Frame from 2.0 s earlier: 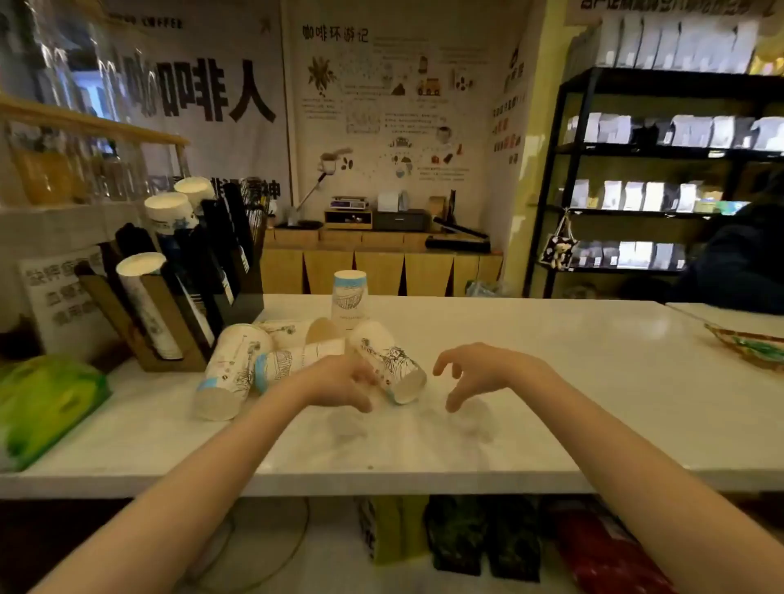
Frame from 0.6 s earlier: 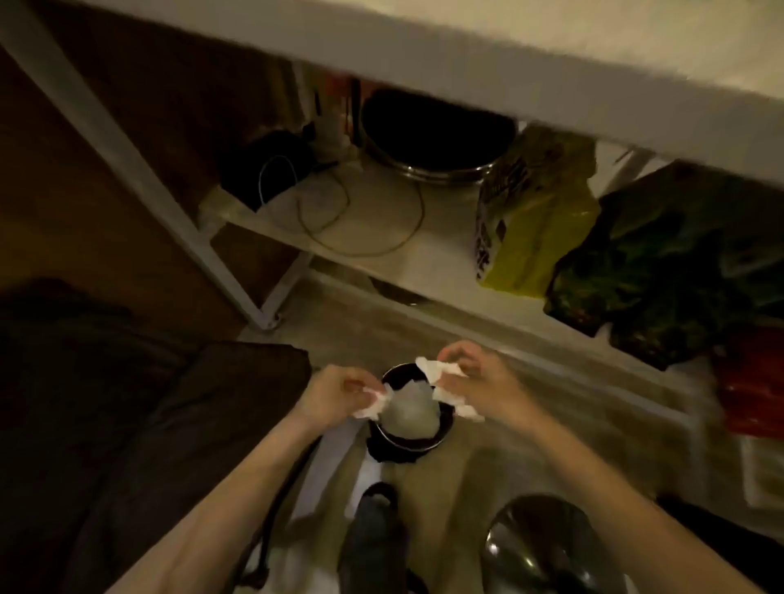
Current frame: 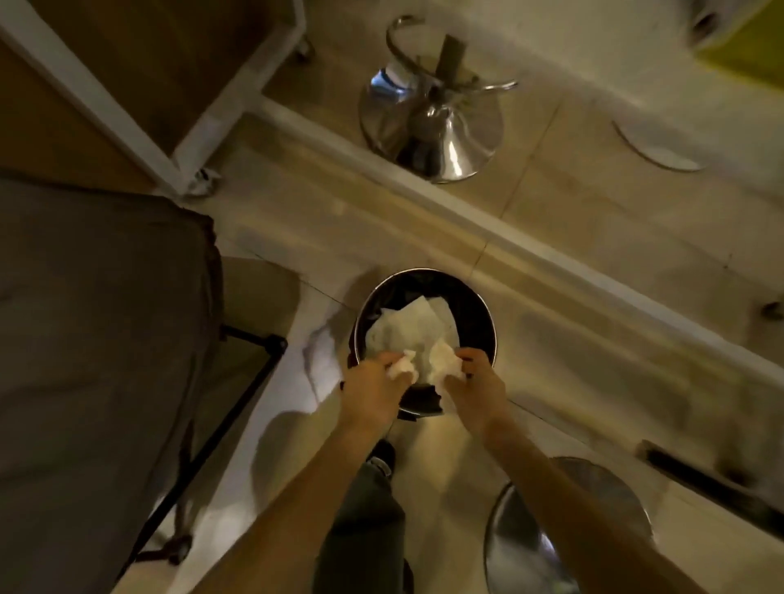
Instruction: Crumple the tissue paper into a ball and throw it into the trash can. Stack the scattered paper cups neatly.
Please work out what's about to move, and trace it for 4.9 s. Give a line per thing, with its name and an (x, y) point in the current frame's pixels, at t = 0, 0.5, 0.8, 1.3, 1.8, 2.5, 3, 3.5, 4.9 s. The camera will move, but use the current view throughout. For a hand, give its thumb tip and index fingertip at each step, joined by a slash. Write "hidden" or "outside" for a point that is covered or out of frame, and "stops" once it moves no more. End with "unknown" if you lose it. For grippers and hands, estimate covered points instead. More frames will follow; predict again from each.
left hand: (409, 368)/(403, 352) (422, 393)/(398, 347) (440, 372)/(400, 302) unknown
right hand: (448, 375)/(453, 352) (441, 372)/(465, 317) (495, 341)/(509, 275) unknown

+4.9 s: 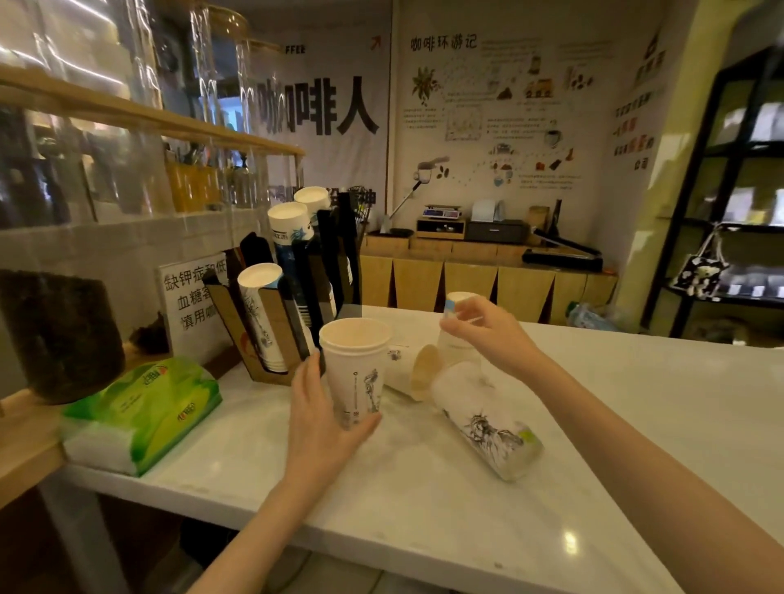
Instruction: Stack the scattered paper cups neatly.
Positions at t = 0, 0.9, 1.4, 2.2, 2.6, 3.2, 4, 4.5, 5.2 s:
white printed paper cup: (356, 377) (367, 382) (367, 382) (367, 382) (367, 382) (367, 396) (456, 292) (525, 218) (480, 276)
white printed paper cup: (412, 371) (391, 359) (460, 327) (360, 304) (364, 337) hidden hidden hidden hidden
white paper cup with black and green drawing: (486, 420) (546, 392) (554, 345) (470, 255) (394, 260) (368, 316) hidden hidden hidden
left hand: (380, 412)/(318, 345) (417, 394)/(442, 337) (481, 354)/(451, 276) (385, 301)/(326, 247) (393, 344)/(357, 298) (382, 348)/(344, 309) (433, 265)/(408, 251) (480, 259)/(463, 248) (478, 322)/(439, 302)
right hand: (439, 316)/(450, 304) (513, 358)/(513, 363) (538, 311)/(513, 330) (491, 237)/(480, 247) (399, 251)/(432, 221) (368, 341)/(382, 298) (457, 332)/(457, 291) (539, 201)/(547, 178) (470, 254)/(483, 223)

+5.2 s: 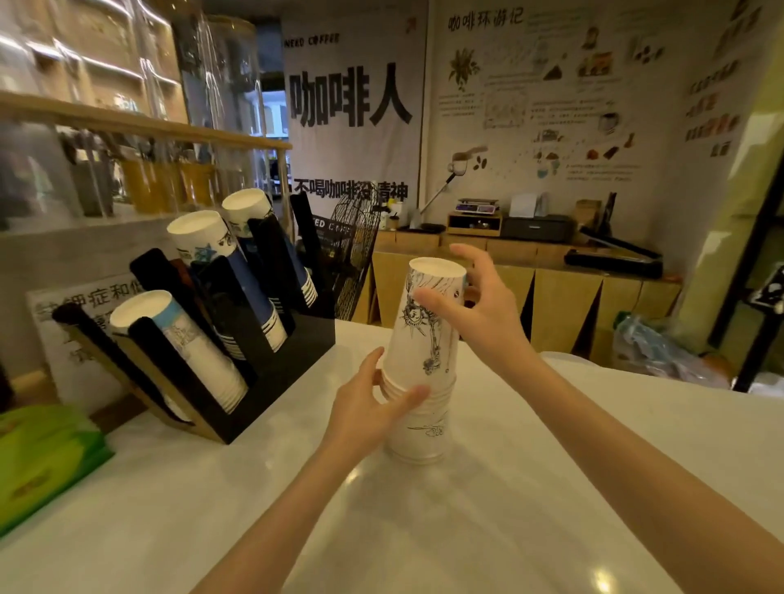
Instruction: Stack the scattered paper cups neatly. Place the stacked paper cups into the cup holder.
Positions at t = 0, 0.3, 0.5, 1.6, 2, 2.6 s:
white printed paper cup: (425, 323) (419, 366) (420, 367) (298, 268) (126, 196) (8, 225)
short stack of blue-banded paper cups: (419, 429) (421, 451) (422, 450) (221, 290) (58, 252) (16, 319)
left hand: (432, 382)/(394, 342) (427, 424)/(405, 381) (426, 434)/(402, 382) (246, 315)/(231, 236) (129, 289)/(113, 200) (126, 338)/(124, 257)
right hand: (418, 288)/(449, 241) (401, 336)/(428, 289) (400, 342)/(425, 299) (392, 246)/(381, 254) (273, 164)/(299, 179) (69, 177)/(130, 138)

